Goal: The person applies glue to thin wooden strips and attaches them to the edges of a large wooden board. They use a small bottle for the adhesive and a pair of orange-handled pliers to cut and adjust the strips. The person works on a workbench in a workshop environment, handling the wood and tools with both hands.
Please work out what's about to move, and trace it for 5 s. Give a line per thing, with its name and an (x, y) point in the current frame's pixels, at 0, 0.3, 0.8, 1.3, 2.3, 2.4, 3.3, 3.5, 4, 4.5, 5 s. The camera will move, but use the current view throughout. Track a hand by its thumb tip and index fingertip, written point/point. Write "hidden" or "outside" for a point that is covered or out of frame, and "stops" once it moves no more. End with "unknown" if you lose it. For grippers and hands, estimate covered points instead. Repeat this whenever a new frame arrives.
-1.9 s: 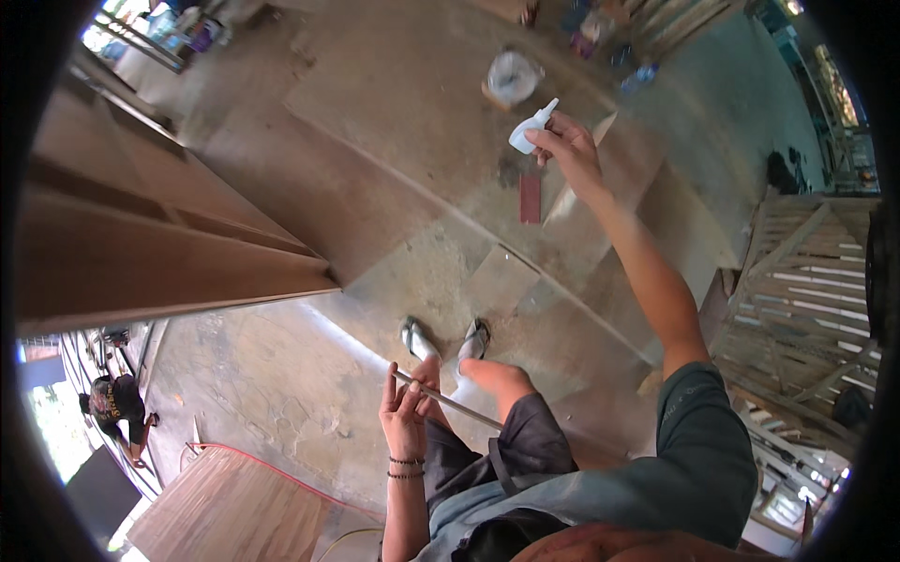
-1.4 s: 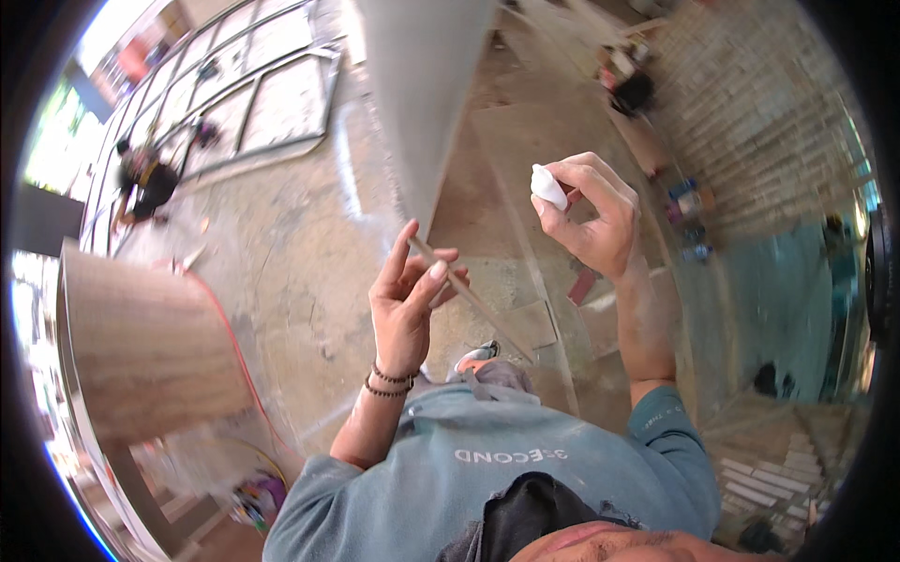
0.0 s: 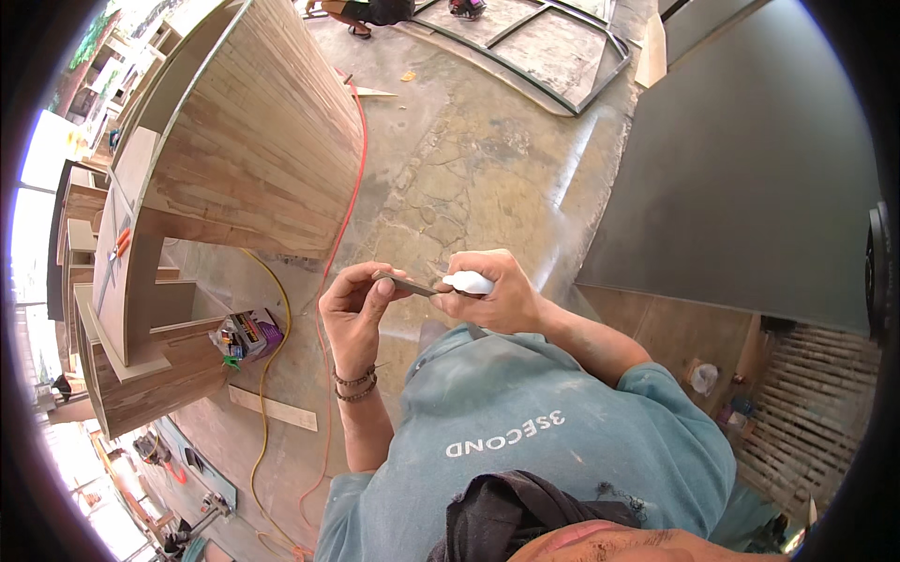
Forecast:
small white glue bottle: (468, 282) (472, 195) (397, 163) (362, 155) (327, 166) (328, 168) (349, 160) (357, 162) (361, 131) (383, 164) (389, 148)
thin wooden strip with one dark gray face: (419, 289) (421, 214) (367, 197) (333, 198) (295, 207) (296, 206) (320, 188) (328, 190) (308, 232) (322, 254) (295, 230)
left hand: (385, 279)/(385, 264) (370, 202)/(376, 192) (310, 191)/(319, 179) (280, 203)/(304, 174) (250, 227)/(270, 193) (253, 224)/(272, 191) (296, 173)/(307, 159) (301, 167)/(314, 156) (311, 190)/(331, 185) (333, 213)/(352, 208) (326, 197)/(329, 172)
right hand: (441, 299)/(450, 294) (430, 222)/(441, 219) (362, 200)/(373, 197) (332, 200)/(344, 193) (299, 217)/(306, 200) (301, 216)/(305, 198) (315, 198)/(322, 178) (324, 200)/(333, 174) (333, 173)/(320, 149) (352, 196)/(347, 181) (345, 169)/(355, 154)

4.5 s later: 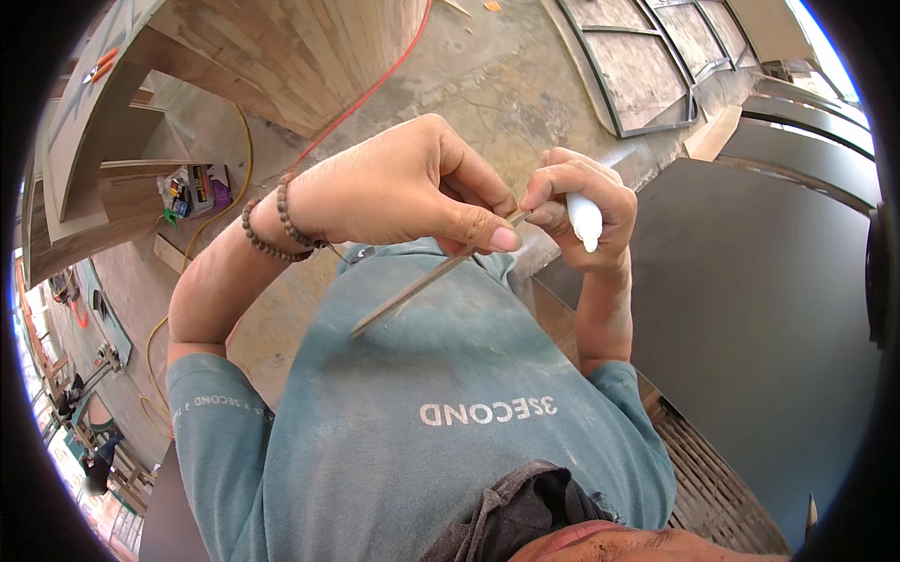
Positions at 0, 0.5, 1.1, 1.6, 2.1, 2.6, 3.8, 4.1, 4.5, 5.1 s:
small white glue bottle: (585, 219) (607, 214) (609, 203) (605, 195) (588, 183) (604, 137) (669, 103) (644, 67) (558, 178) (542, 208)
thin wooden strip with one dark gray face: (443, 268) (419, 216) (400, 220) (393, 222) (381, 218) (378, 203) (525, 194) (502, 148) (377, 64) (388, 72)
left hand: (510, 249)/(503, 225) (497, 208)/(523, 182) (466, 210)/(500, 178) (463, 214)/(495, 177) (458, 203)/(484, 169) (450, 185)/(476, 157) (469, 273)/(481, 257) (481, 214)/(493, 200) (421, 108)/(438, 90) (430, 103)/(443, 93)
right hand: (513, 212)/(524, 197) (536, 186)/(551, 171) (578, 224)/(596, 178) (590, 225)/(596, 169) (582, 216)/(579, 159) (617, 138)/(592, 135) (592, 127)/(638, 110) (567, 74)/(610, 74) (459, 162)/(520, 165) (473, 148)/(522, 172)

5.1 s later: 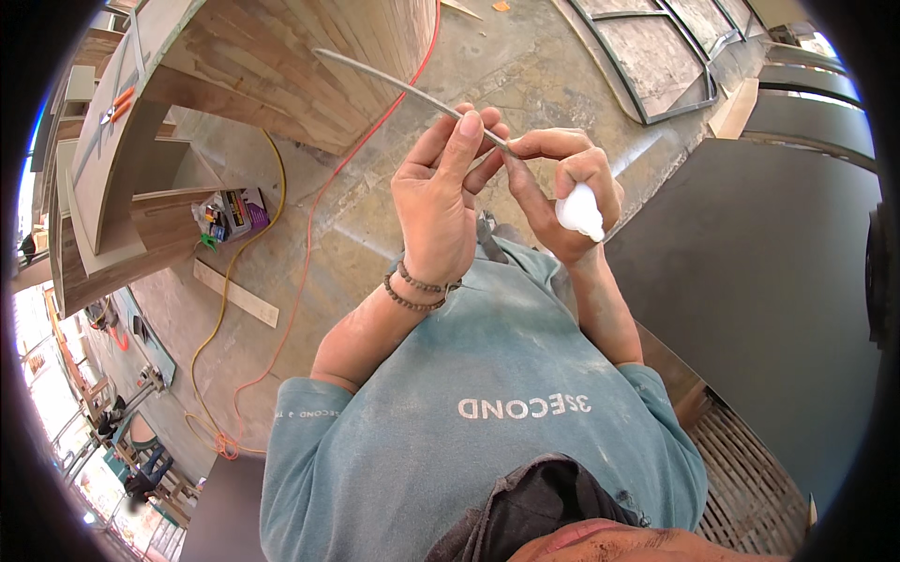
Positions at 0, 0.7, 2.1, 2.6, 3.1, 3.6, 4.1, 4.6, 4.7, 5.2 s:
small white glue bottle: (579, 212) (625, 176) (576, 170) (572, 167) (575, 157) (582, 110) (579, 73) outside outside hidden
thin wooden strip with one dark gray face: (419, 94) (373, 128) (323, 162) (321, 160) (324, 149) (350, 89) (348, 54) (283, 16) outside hidden
left hand: (464, 122)/(473, 109) (481, 159)/(480, 140) (484, 171)/(470, 144) (480, 169)/(469, 146) (483, 161)/(471, 137) (431, 120)/(445, 105) (437, 114)/(432, 99) (323, 57)/(330, 40) (305, 36)/(309, 28) outside
right hand: (509, 160)/(558, 180) (515, 173)/(579, 164) (561, 213)/(571, 161) (560, 206)/(565, 151) (565, 196)/(570, 141) (560, 125)/(552, 104) (582, 80)/(552, 76) outside outside unknown

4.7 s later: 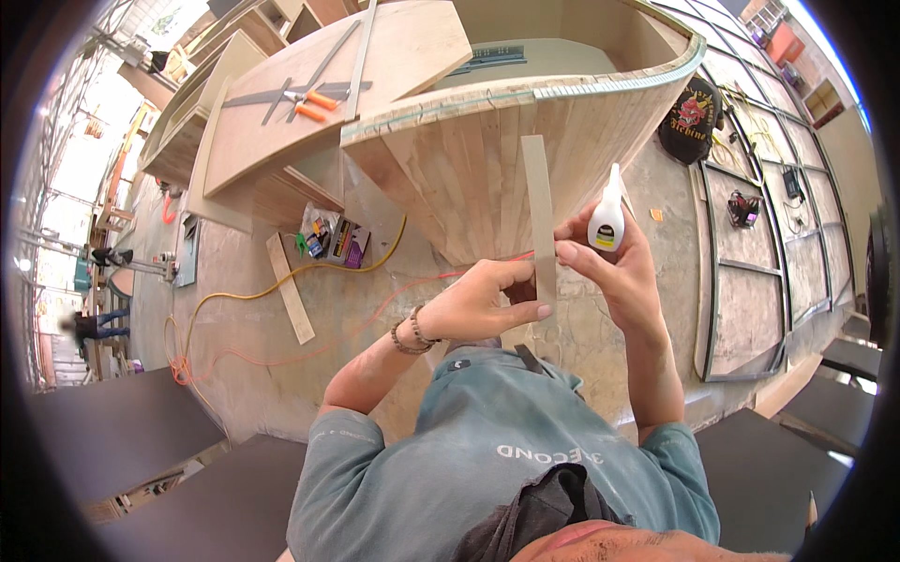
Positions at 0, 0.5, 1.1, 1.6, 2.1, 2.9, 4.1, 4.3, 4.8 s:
small white glue bottle: (607, 218) (626, 26) (530, 3) (509, 26) (507, 28) outside hidden hidden hidden
thin wooden strip with one dark gray face: (541, 225) (586, 43) (530, 66) (523, 93) (515, 97) (509, 73) stops
left hand: (542, 315)/(546, 294) (510, 89)/(510, 93) (471, 48)/(463, 45) (478, 42)/(462, 44) (473, 25)/(455, 22) outside unknown
right hand: (571, 246)/(584, 216) (599, 47)/(606, 37) (532, 66)/(533, 62) (520, 93)/(520, 88) (514, 97)/(512, 94) (430, 44)/(420, 42) (394, 41)/(378, 35) (392, 41)/(382, 37) (395, 40)/(387, 39)

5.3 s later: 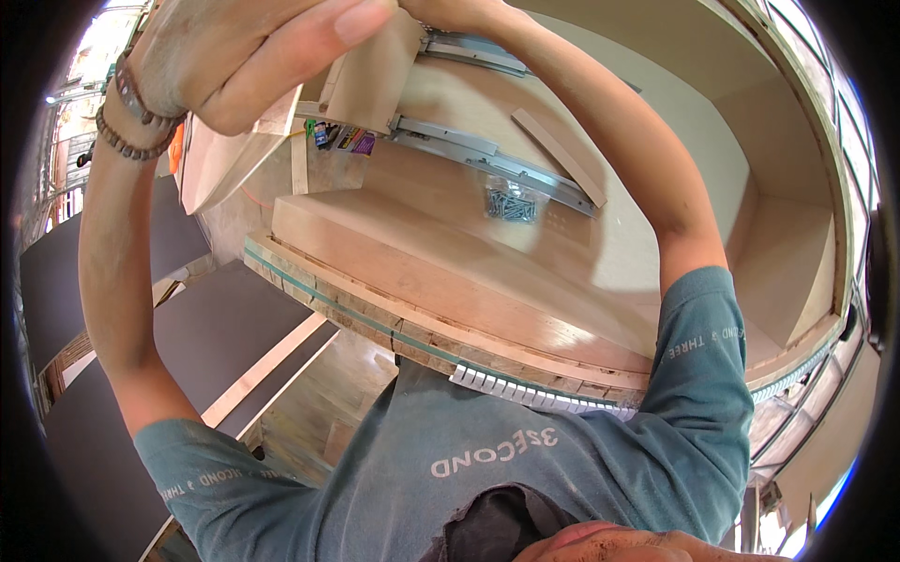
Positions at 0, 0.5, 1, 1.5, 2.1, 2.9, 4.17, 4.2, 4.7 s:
small white glue bottle: hidden hidden (470, 48) (482, 95) stops
thin wooden strip with one dark gray face: (561, 155) (561, 155) (561, 155) (564, 156) (554, 59) hidden hidden hidden hidden
left hand: (357, 8)/(289, 9) (355, 8)/(293, 6) (368, 4)/(291, 5) (376, 9)/(300, 3) (372, 8)/(285, 10) (395, 13)/(322, 13) (402, 22)/(331, 13) (403, 22)/(331, 14) (407, 17)/(322, 12)
right hand: outside outside (473, 62)/(477, 52) (517, 113)/(526, 95) (565, 74)/(570, 59) (364, 62)/(357, 50) (360, 72)/(342, 58) (360, 72)/(341, 58) (358, 72)/(335, 58)

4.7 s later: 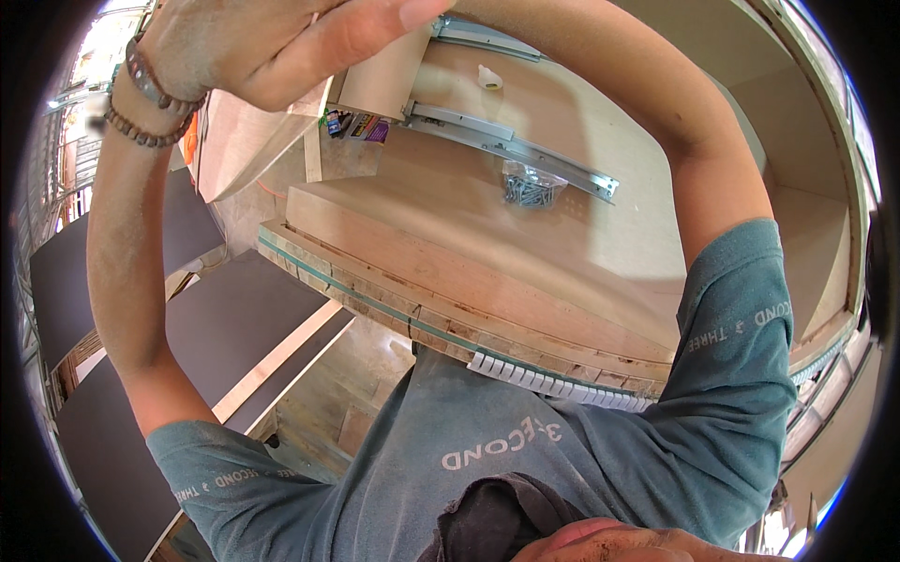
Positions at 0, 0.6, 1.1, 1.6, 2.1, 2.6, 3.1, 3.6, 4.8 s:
thin wooden strip with one dark gray face: hidden hidden hidden hidden (646, 50) (811, 107) (787, 113) (718, 110) (264, 414)
left hand: (416, 1)/(327, 1) (389, 15)/(311, 8) (399, 7)/outside outside (475, 45)/(397, 27) (505, 96)/(468, 83) (515, 104)/(478, 93) (534, 107)/(523, 88) (354, 351)/(346, 318)
right hand: (366, 63)/(341, 50) (341, 80)/(315, 67) (338, 70)/(319, 60) (335, 63)/(322, 58) (555, 72)/(544, 57) (779, 43)/(719, 18) (733, 40)/(681, 20) outside/(638, 4) (271, 319)/(281, 280)

